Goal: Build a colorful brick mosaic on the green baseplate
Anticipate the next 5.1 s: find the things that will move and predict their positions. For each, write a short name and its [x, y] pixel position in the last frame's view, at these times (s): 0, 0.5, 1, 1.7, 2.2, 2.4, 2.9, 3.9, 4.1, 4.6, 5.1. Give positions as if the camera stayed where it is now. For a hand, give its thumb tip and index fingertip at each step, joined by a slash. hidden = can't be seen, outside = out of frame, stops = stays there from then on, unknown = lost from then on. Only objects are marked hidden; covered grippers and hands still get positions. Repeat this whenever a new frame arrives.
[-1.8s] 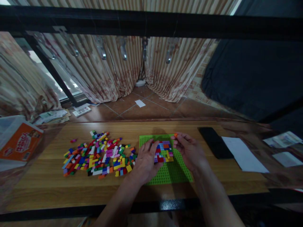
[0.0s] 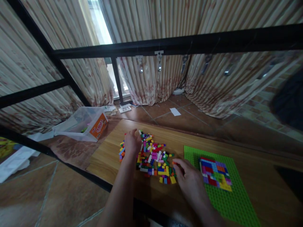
left hand: [138, 136]/[137, 129] [148, 136]/[150, 134] [146, 139]/[149, 142] [185, 154]/[183, 162] [190, 153]/[189, 166] [183, 148]/[182, 160] [132, 143]/[135, 141] [134, 153]/[136, 153] [133, 153]/[136, 153] [135, 156]/[137, 153] [147, 151]/[146, 155]
right hand: [176, 165]/[171, 162] [174, 165]/[169, 163] [178, 165]/[173, 163] [184, 160]/[180, 154] [187, 162]/[185, 159] [188, 160]/[188, 159] [188, 163]/[187, 160] [187, 164]/[184, 161] [187, 164]/[184, 161] [186, 165]/[183, 162] [183, 165]/[182, 160]

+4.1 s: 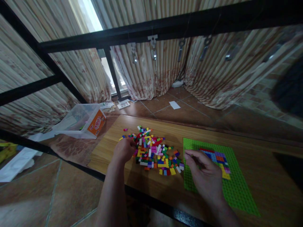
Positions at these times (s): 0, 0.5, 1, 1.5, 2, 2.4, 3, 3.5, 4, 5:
small purple brick: [186, 152] [184, 153] [183, 153] [182, 152] [183, 154] [183, 154] [177, 154] hidden hidden hidden
left hand: [133, 148]/[136, 147] [135, 151]/[136, 148] [146, 146]/[145, 149] [183, 154]/[183, 154] [182, 155]/[177, 145] [181, 156]/[176, 148] [149, 135]/[145, 133] [139, 139]/[139, 139] [134, 133]/[133, 132] [134, 133]/[133, 131]
right hand: [186, 156]/[184, 153] [185, 157]/[183, 154] [183, 157]/[181, 153] [186, 155]/[181, 151] [186, 156]/[186, 148] [184, 155]/[187, 148] [179, 157]/[174, 156] [174, 157]/[171, 155] [173, 160]/[169, 160] [168, 174]/[167, 174]

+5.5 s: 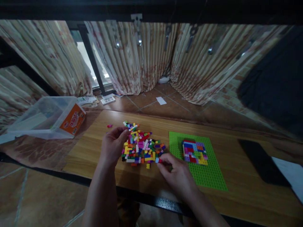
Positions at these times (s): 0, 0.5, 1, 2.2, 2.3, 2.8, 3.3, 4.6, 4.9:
light blue and red brick piece: [159, 161] [186, 149] [211, 150] [169, 159] [163, 161] [158, 159] hidden hidden hidden
small red brick: hidden hidden hidden hidden hidden hidden hidden [138, 135] [189, 156]
left hand: [131, 130]/[129, 130] [145, 134]/[142, 132] [183, 152]/[185, 152] [164, 141]/[167, 139] [158, 138]/[160, 136] [118, 136]/[120, 135] [108, 150]/[109, 148] [146, 137]/[145, 136] [194, 160]/[199, 157]
right hand: [160, 163]/[159, 164] [188, 152]/[184, 149] [213, 153]/[209, 149] [172, 161]/[168, 157] [166, 163]/[163, 159] [160, 161]/[158, 156] [164, 161]/[160, 160] [195, 148]/[188, 145] [226, 144]/[222, 142]

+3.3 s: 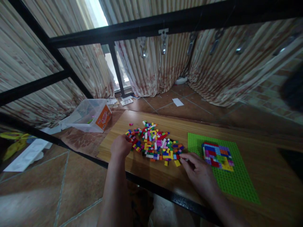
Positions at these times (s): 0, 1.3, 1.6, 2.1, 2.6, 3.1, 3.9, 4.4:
small red brick: hidden [156, 133] [209, 158] hidden hidden hidden hidden [212, 157]
left hand: [131, 144]/[131, 143] [165, 135]/[164, 134] [216, 162]/[223, 160] [221, 161]/[228, 158] [219, 161]/[228, 155] [219, 160]/[228, 153] [219, 160]/[229, 154] [190, 136]/[194, 131]
right hand: [183, 159]/[179, 158] [217, 149]/[209, 146] [258, 149]/[253, 147] [254, 152]/[244, 149] [232, 157]/[229, 153] [227, 158]/[226, 152] [227, 157]/[225, 151] [221, 156]/[226, 153]

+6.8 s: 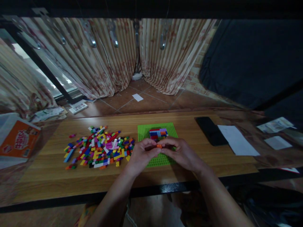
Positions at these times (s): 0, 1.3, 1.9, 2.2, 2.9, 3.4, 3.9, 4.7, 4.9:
orange square brick: [159, 146] [153, 145] stops
left hand: [162, 149]/[158, 147] [149, 145]/[153, 145] [151, 146]/[154, 145] [152, 146]/[154, 146] [152, 146]/[155, 147] [124, 134]/[127, 136] [103, 131]/[104, 133] [96, 132]/[97, 134] [95, 132]/[97, 133]
right hand: [160, 151]/[157, 148] [155, 146]/[152, 143] [155, 147]/[152, 144] [155, 147]/[152, 145] [168, 135]/[165, 133] [161, 137]/[158, 136] [131, 161]/[130, 161] [128, 149]/[123, 148] [126, 149]/[123, 151]

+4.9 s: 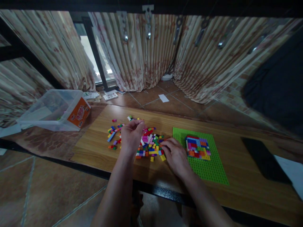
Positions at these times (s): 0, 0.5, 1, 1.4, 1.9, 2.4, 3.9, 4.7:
small orange brick: hidden [172, 145] [224, 143] [210, 152] stops
left hand: [146, 122]/[145, 123] [152, 125]/[151, 125] [162, 130]/[161, 129] [166, 133]/[166, 131] [166, 133]/[166, 132] [165, 133]/[164, 131] [152, 145]/[160, 144] [153, 137]/[155, 139]
right hand: [163, 146]/[159, 146] [174, 146]/[170, 143] [226, 144]/[224, 141] [214, 156]/[210, 154] [210, 155]/[209, 154] [211, 152]/[209, 153] [215, 147]/[212, 150] [216, 146]/[212, 150]

